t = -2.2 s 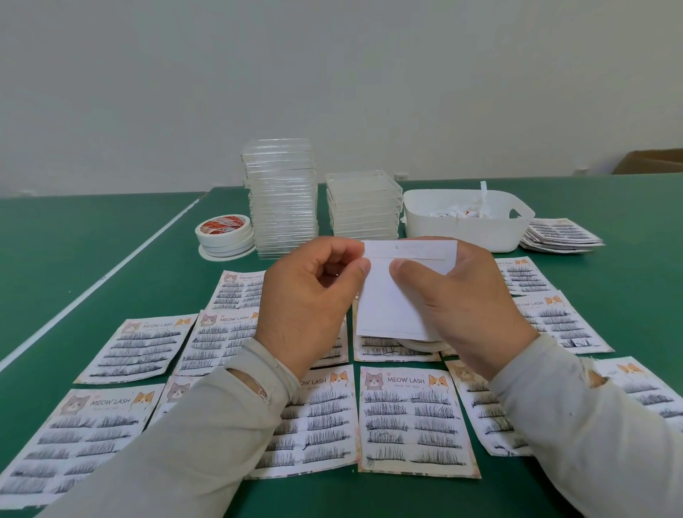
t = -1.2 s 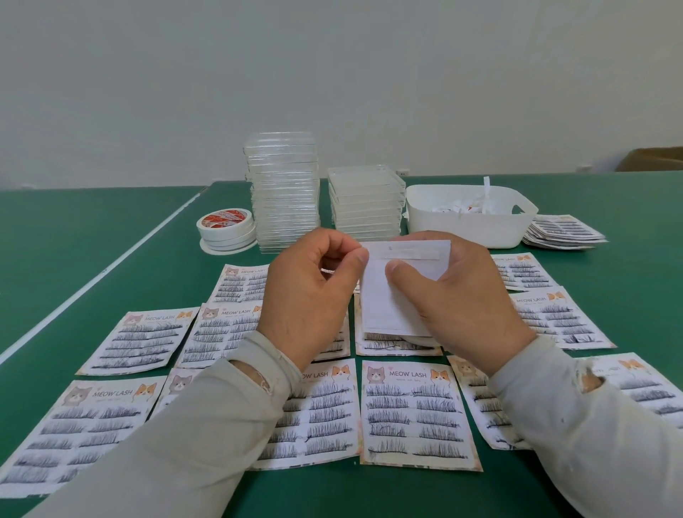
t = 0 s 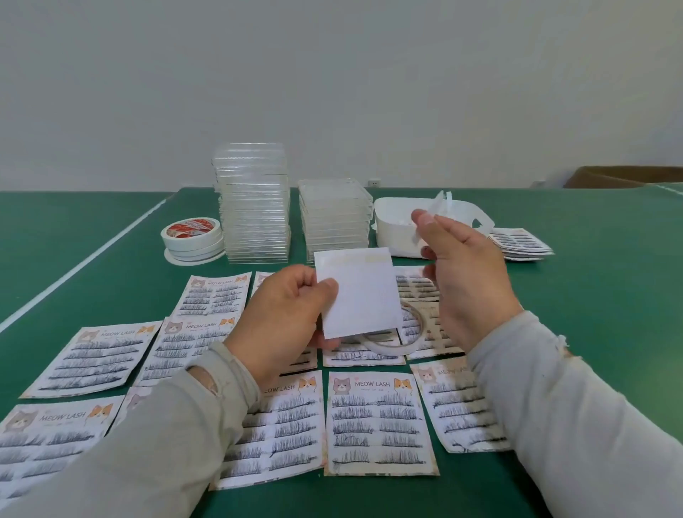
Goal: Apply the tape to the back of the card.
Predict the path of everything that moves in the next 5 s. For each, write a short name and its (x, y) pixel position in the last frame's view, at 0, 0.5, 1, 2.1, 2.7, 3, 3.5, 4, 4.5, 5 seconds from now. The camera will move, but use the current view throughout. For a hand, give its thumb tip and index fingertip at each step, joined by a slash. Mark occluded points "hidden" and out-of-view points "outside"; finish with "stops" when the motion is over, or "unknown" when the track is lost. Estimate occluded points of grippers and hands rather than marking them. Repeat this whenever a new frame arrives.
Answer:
white eyelash card: (359, 292) (342, 274) (337, 261) (365, 249) (381, 252) (386, 251) (388, 250) (383, 253) (390, 249) (381, 251)
white tape backing strip: (434, 205) (434, 206) (401, 246) hidden hidden hidden hidden hidden hidden hidden
left hand: (330, 279)/(332, 292) (315, 267)/(319, 270) (303, 262)/(319, 259) (307, 255)/(334, 254) (334, 280)/(334, 255) (319, 273)/(329, 255) (341, 281)/(345, 273) (341, 288)/(342, 289) (342, 279)/(339, 277) (332, 274)/(335, 281)
right hand: (414, 215)/(406, 221) (430, 187)/(433, 189) (391, 211)/(385, 224) (372, 251)/(360, 249) (362, 261)/(359, 250) (369, 257)/(368, 248) (371, 255)/(368, 245) (366, 258)/(366, 250) (373, 251)/(372, 246) (364, 255)/(362, 252)

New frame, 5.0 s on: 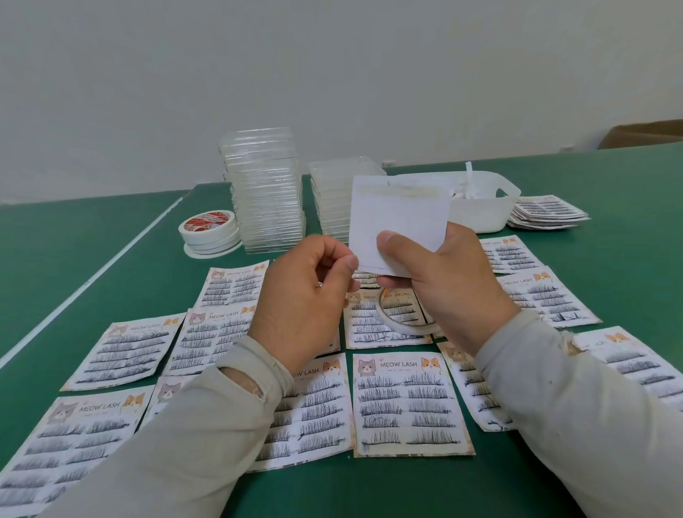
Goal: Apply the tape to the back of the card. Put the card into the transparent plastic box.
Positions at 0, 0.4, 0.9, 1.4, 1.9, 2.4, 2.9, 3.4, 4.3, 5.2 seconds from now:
white eyelash card: (398, 225) (400, 225) (361, 240) (363, 233) (341, 234) (335, 233) (375, 226) (457, 182) (417, 210) (358, 222)
transparent plastic box: (346, 168) (346, 168) (346, 168) (346, 168) (346, 168) (346, 168) (346, 168) (346, 168) (385, 262) (322, 260)
white tape backing strip: (379, 269) (380, 269) (372, 274) (360, 269) (410, 228) (458, 159) hidden hidden hidden hidden
left hand: (348, 254)/(352, 261) (357, 267)/(362, 272) (341, 251)/(350, 262) (352, 246)/(356, 256) (319, 259)/(332, 244) (314, 255)/(326, 240) (348, 247)/(345, 239) (349, 163)/(357, 159) (376, 266)/(392, 239) (262, 213)/(334, 218)
right hand: (381, 232)/(377, 228) (382, 231)/(379, 228) (396, 217)/(395, 238) (354, 262)/(363, 267) (426, 215)/(428, 220) (463, 150)/(451, 148) (371, 255)/(350, 263) (473, 206)/(456, 210) (426, 233)/(403, 232) (385, 244)/(358, 250)

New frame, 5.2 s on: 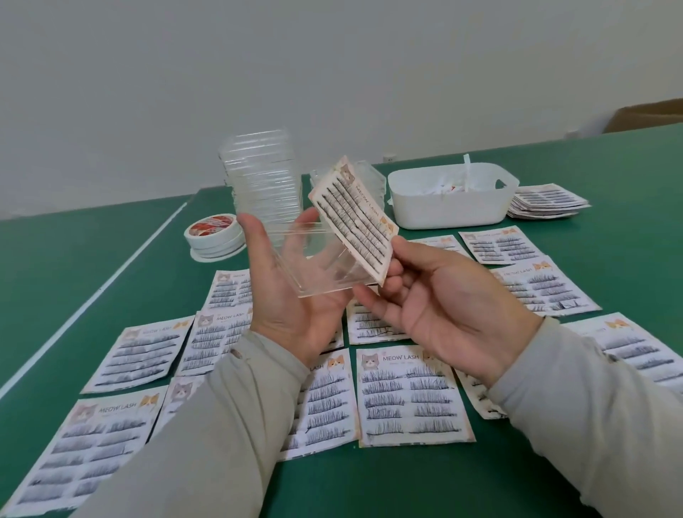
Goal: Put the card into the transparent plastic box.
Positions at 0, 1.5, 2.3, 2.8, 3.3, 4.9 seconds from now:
white eyelash card: (354, 221) (437, 141) (344, 262) (345, 282) (347, 290) (329, 289)
transparent plastic box: (323, 258) (347, 302) (346, 293) (348, 293) (350, 293) (331, 288)
left hand: (261, 216)/(332, 217) (317, 215)/(377, 253) (291, 223)/(371, 231) (282, 216)/(337, 235) (291, 215)/(365, 241) (279, 215)/(338, 228)
right hand: (382, 241)/(356, 248) (463, 175)/(453, 174) (387, 256)/(387, 211) (376, 277)/(374, 234) (362, 288)/(372, 246) (381, 295)/(362, 295)

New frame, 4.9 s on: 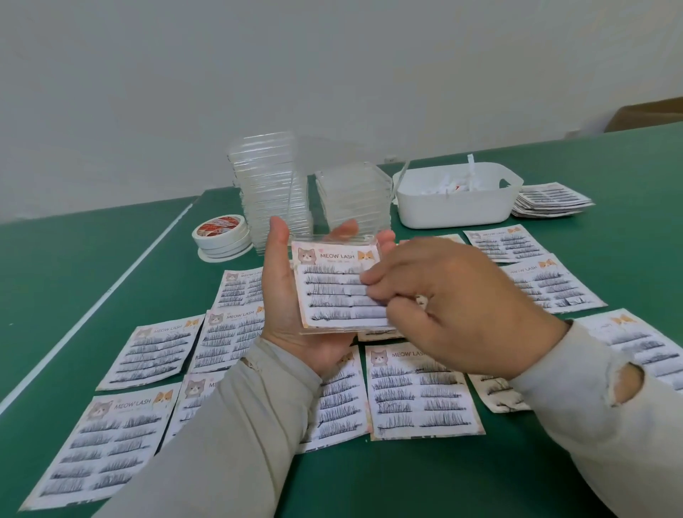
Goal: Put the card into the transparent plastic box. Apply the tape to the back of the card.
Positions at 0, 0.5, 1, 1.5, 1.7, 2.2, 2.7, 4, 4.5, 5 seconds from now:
white eyelash card: (341, 286) (352, 275) (505, 192) (611, 251) (613, 252) (619, 254) stops
white eyelash card: (153, 352) (153, 352) (153, 352) (153, 352) (153, 352) (153, 352) (158, 354) (369, 258) (352, 245) (322, 236)
transparent plastic box: (341, 286) (353, 275) (500, 194) (608, 251) (611, 251) (620, 253) stops
left hand: (294, 214)/(346, 228) (275, 211)/(352, 230) (317, 215)/(352, 217) (322, 216)/(356, 229) (308, 219)/(342, 228) (357, 241)/(356, 245) (196, 342)/(150, 349) (360, 260)/(349, 240) (341, 248)/(336, 229) (303, 242)/(297, 216)
right hand: (391, 293)/(372, 293) (386, 236)/(385, 262) (488, 227)/(514, 199) (590, 244)/(629, 238) (518, 196)/(532, 199) (372, 269)/(383, 284) (377, 266)/(382, 278) (389, 254)/(411, 278) (378, 240)/(402, 259) (396, 307)/(415, 301)

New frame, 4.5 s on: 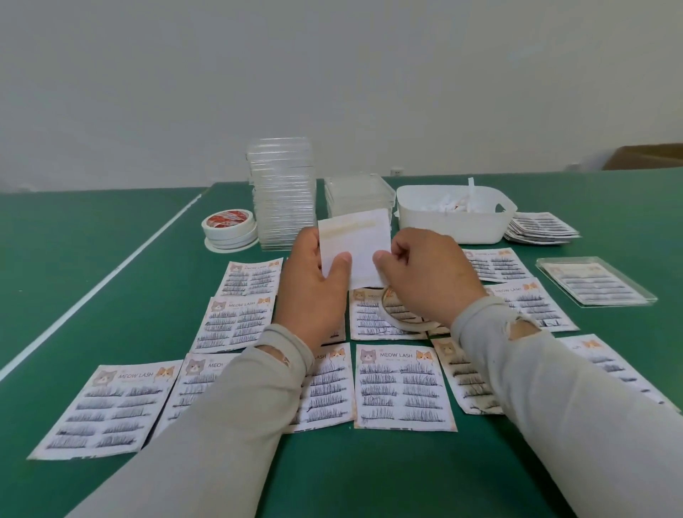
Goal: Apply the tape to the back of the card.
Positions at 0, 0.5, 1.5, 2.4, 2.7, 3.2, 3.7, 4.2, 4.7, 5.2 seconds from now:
white eyelash card: (355, 250) (328, 239) (374, 274) (387, 284) (392, 287) (393, 291) (393, 295) (393, 299) (392, 304) (381, 292)
thin roll of double-sided tape: (412, 308) (411, 306) (409, 318) (435, 318) (434, 319) (437, 319) (439, 320) (444, 322) (441, 325) (433, 312)
left hand: (344, 251)/(342, 234) (310, 243)/(307, 218) (365, 252)/(374, 272) (373, 276)/(372, 228) (374, 270)/(379, 235) (371, 271)/(385, 239) (365, 256)/(385, 240) (370, 259)/(390, 246) (381, 262)/(389, 255) (378, 254)/(381, 283)
right hand: (379, 248)/(399, 268) (389, 311)/(407, 307) (398, 275)/(390, 274) (393, 267)/(398, 283) (388, 263)/(395, 285) (393, 261)/(401, 285) (392, 264)/(400, 286) (397, 268)/(408, 289) (390, 270)/(404, 292) (385, 262)/(400, 280)

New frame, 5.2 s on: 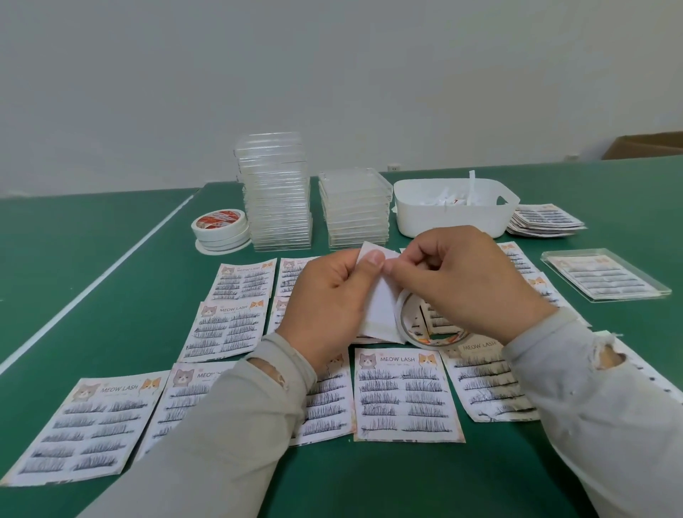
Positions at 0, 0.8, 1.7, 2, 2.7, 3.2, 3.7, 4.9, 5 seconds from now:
white eyelash card: (379, 293) (366, 274) (367, 285) (359, 282) (363, 296) (363, 277) (364, 289) (377, 237) (382, 239)
thin roll of double-sided tape: (435, 313) (441, 307) (447, 301) (442, 292) (425, 298) (420, 295) (441, 312) (420, 311) (419, 311)
left hand: (375, 252)/(379, 283) (346, 236)/(369, 247) (370, 253)/(364, 243) (357, 246)/(353, 231) (377, 263)/(376, 258) (378, 256)/(372, 268) (370, 242)/(378, 254) (371, 260)/(386, 248) (379, 260)/(393, 254)
right hand: (383, 261)/(399, 279) (395, 248)/(416, 273) (393, 254)/(413, 265) (400, 254)/(399, 257) (380, 270)/(381, 273) (376, 261)/(386, 273) (401, 260)/(402, 261) (412, 247)/(388, 260) (414, 253)/(386, 262)

